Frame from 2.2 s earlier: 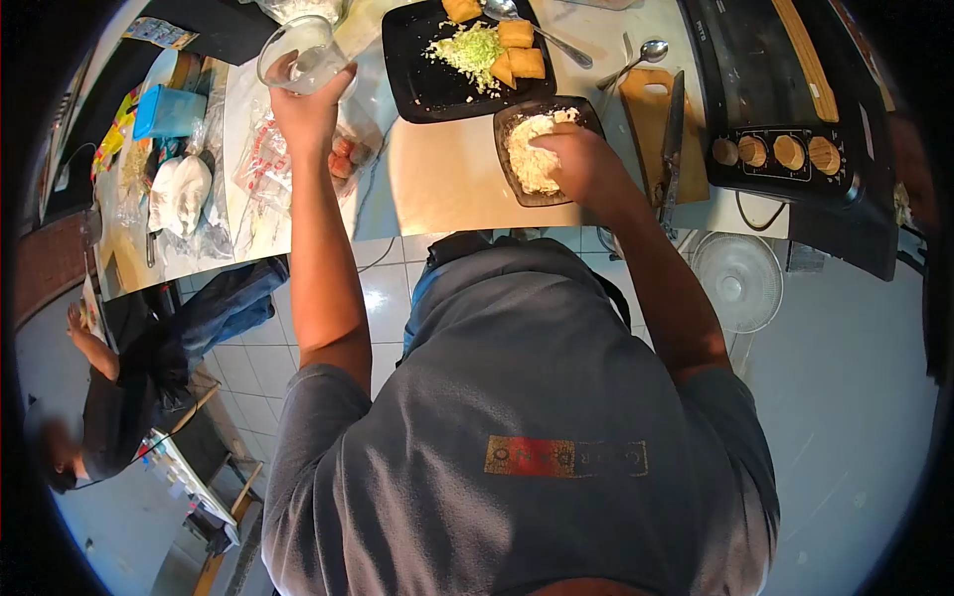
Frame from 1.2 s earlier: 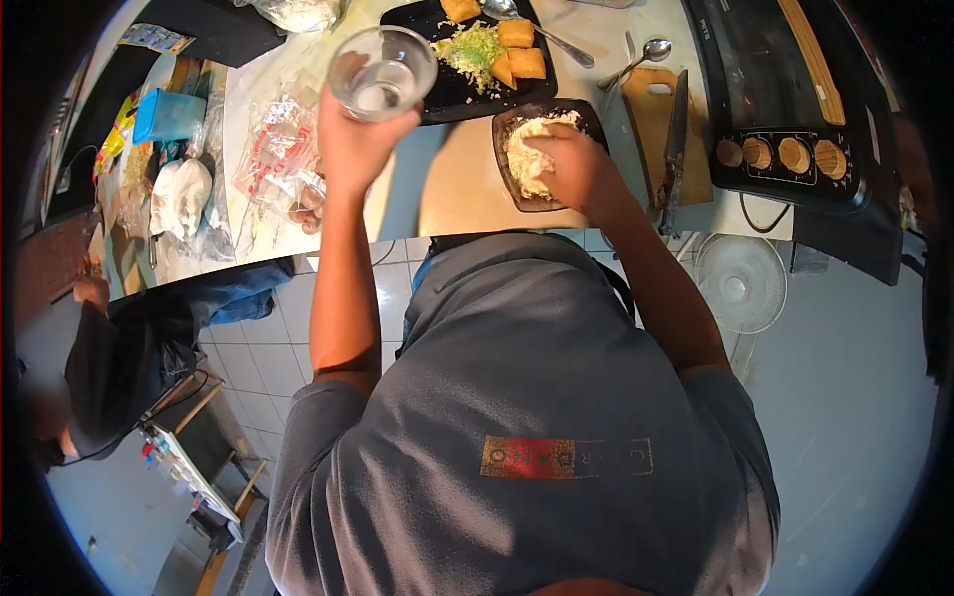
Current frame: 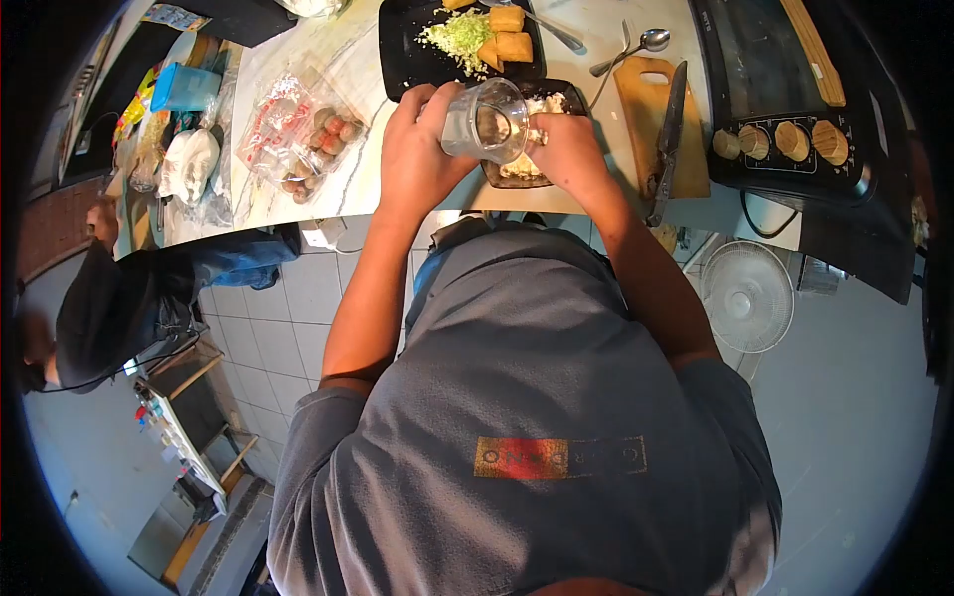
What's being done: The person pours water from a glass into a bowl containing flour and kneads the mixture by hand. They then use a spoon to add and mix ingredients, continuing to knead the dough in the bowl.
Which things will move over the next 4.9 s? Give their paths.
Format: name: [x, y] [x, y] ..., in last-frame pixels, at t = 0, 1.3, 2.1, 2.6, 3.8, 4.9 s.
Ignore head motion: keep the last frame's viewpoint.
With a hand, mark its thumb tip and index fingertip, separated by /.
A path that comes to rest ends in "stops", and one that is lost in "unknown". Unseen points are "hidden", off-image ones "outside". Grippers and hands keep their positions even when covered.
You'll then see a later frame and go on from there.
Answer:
clear drinking glass: [483, 122] [478, 113] [351, 65] [319, 45] [329, 48] [329, 48]
left hand: [473, 144]/[460, 84] [461, 136]/[457, 77] [395, 91]/[348, 52] [360, 51]/[317, 40] [388, 90]/[348, 82] [474, 103]/[476, 93]

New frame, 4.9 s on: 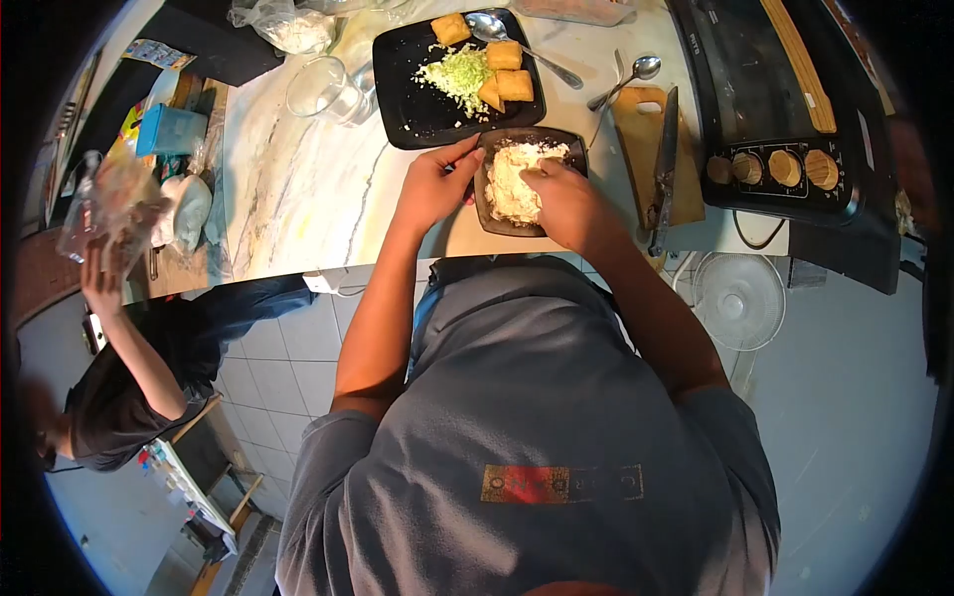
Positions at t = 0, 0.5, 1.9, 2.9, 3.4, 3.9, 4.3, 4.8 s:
right hand: [544, 194]/[530, 177] [528, 195]/[514, 159] [542, 194]/[528, 169] [522, 194]/[510, 173] [534, 187]/[531, 175] [542, 181]/[533, 166] [548, 181]/[544, 167] [528, 190]/[521, 177]

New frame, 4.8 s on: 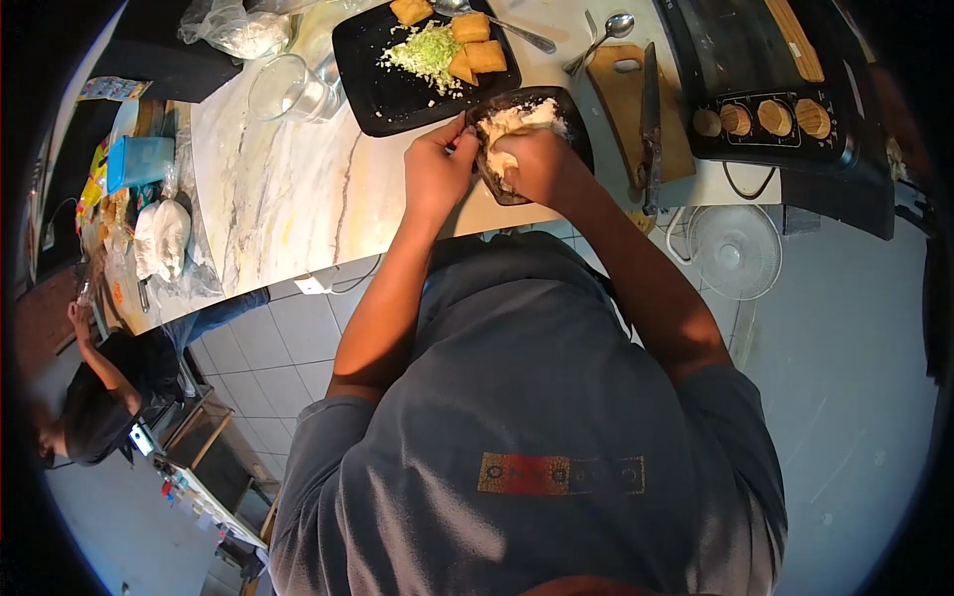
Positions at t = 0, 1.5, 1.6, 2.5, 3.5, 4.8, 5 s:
left hand: [470, 130]/[462, 113] [476, 133]/[472, 120] [476, 133]/[471, 120] [484, 132]/[478, 123] [483, 140]/[481, 148] [477, 139]/[470, 144] [474, 141]/[468, 145]
right hand: [513, 161]/[504, 149] [536, 152]/[536, 132] [534, 146]/[536, 128] [545, 156]/[522, 132] [514, 164]/[514, 129] [528, 151]/[522, 135] [525, 151]/[525, 133]

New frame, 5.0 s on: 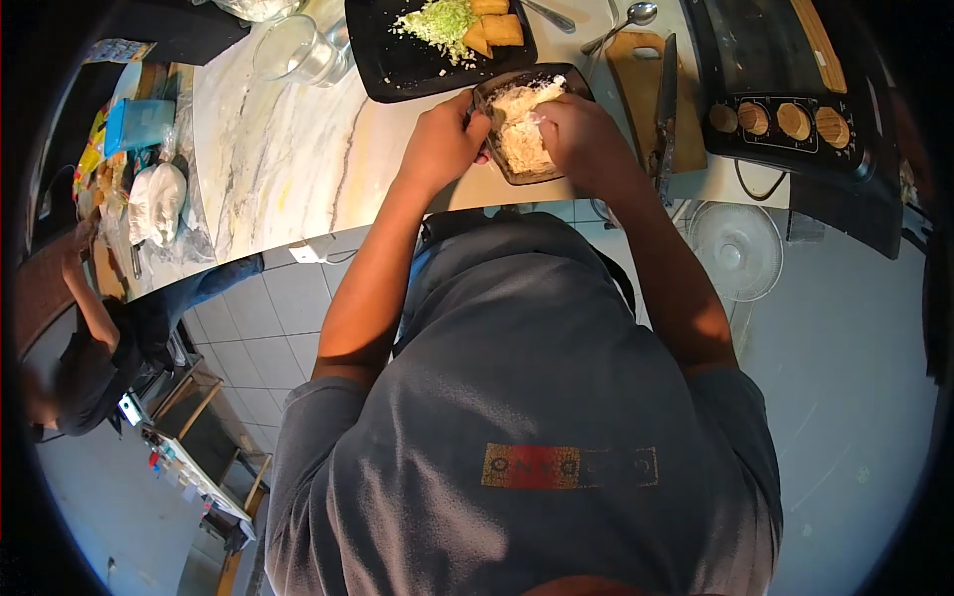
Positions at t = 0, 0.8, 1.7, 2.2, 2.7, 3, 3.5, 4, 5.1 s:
left hand: [484, 113]/[478, 117] [477, 113]/[473, 116] [475, 113]/[475, 110] [475, 111]/[476, 103] [416, 12]/[406, 5] [413, 10]/[411, 5] [406, 2]/outside [489, 85]/[489, 72] [392, 19]/[401, 8]
right hand: [537, 127]/[538, 109] [543, 129]/[528, 91] [543, 141]/[534, 127] [523, 146]/[502, 124] [525, 130]/[520, 101] [528, 135]/[523, 108] [532, 135]/[525, 108] [541, 129]/[534, 97] [523, 138]/[506, 103]

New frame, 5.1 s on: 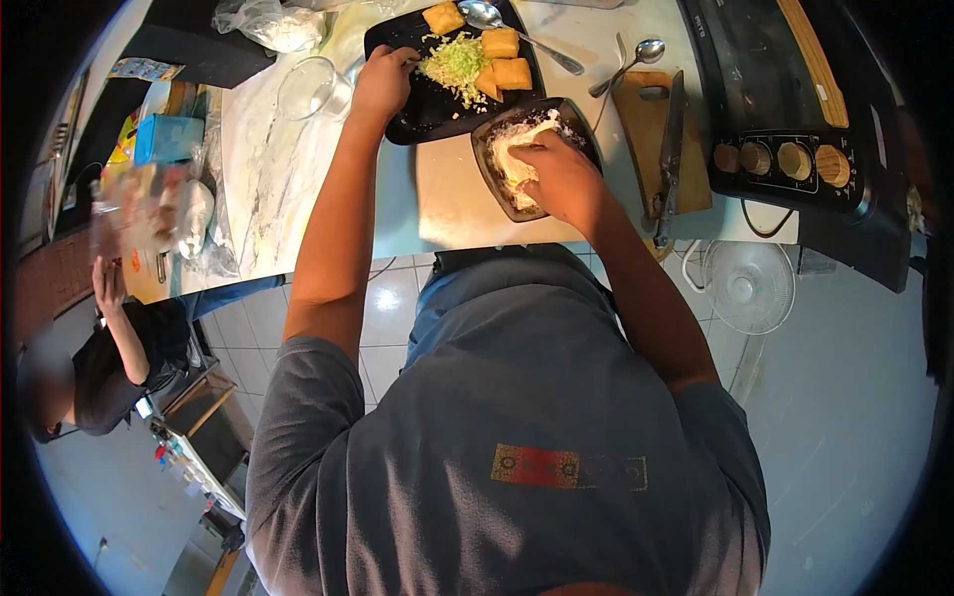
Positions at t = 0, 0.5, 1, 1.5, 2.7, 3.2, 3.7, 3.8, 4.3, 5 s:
pale flour dough: [520, 162] [521, 164] [522, 165] [528, 172] [530, 181] [524, 175] [525, 169] [524, 178] [524, 161] [532, 167]
left hand: [409, 60]/[417, 49] [407, 63]/[404, 57] [411, 73]/[411, 75] [495, 160]/[498, 146] [482, 156]/[479, 162] [481, 152]/[473, 164] [481, 155]/[471, 161] [479, 153]/[469, 160] [481, 150]/[473, 157] [485, 146]/[476, 146]
right hand: [530, 182]/[514, 148] [534, 162]/[524, 141] [544, 172]/[529, 134] [535, 156]/[526, 127] [547, 176]/[537, 149] [540, 175]/[512, 155] [529, 186]/[519, 183] [530, 186]/[505, 167] [513, 172]/[502, 161] [551, 146]/[546, 133]

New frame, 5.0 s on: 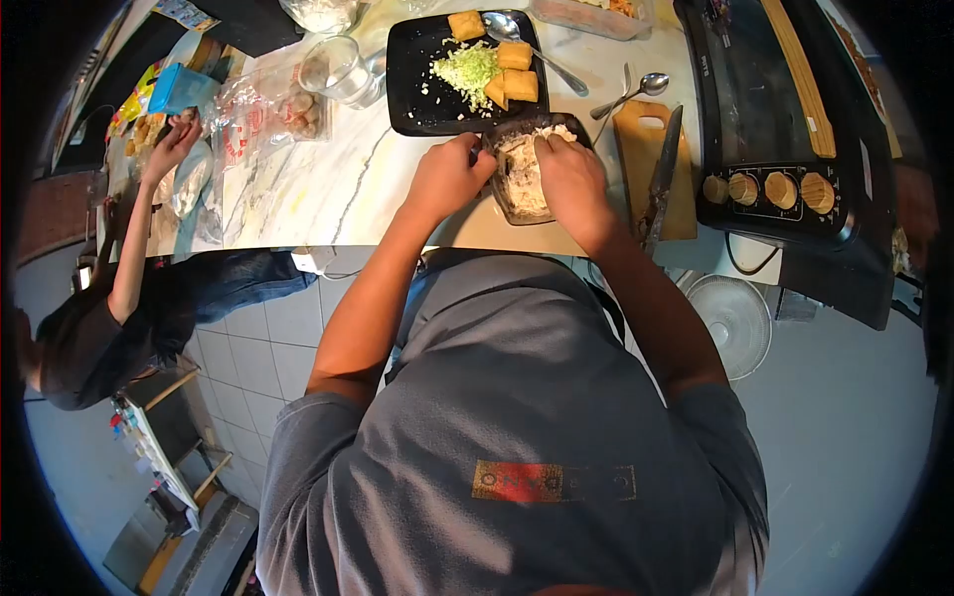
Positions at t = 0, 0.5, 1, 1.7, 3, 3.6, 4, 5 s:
left hand: [485, 147]/[476, 147] [490, 154]/[482, 167] [497, 152]/[487, 163] [497, 152]/[491, 164] [492, 146]/[485, 153] [491, 147]/[485, 158] [493, 148]/[486, 161] [538, 79]/[536, 65]
right hand: [548, 156]/[545, 144] [536, 187]/[529, 166] [546, 167]/[547, 144] [531, 175]/[554, 147] [529, 205]/[515, 183] [546, 172]/[547, 145] [548, 169]/[539, 140] [547, 177]/[545, 155]

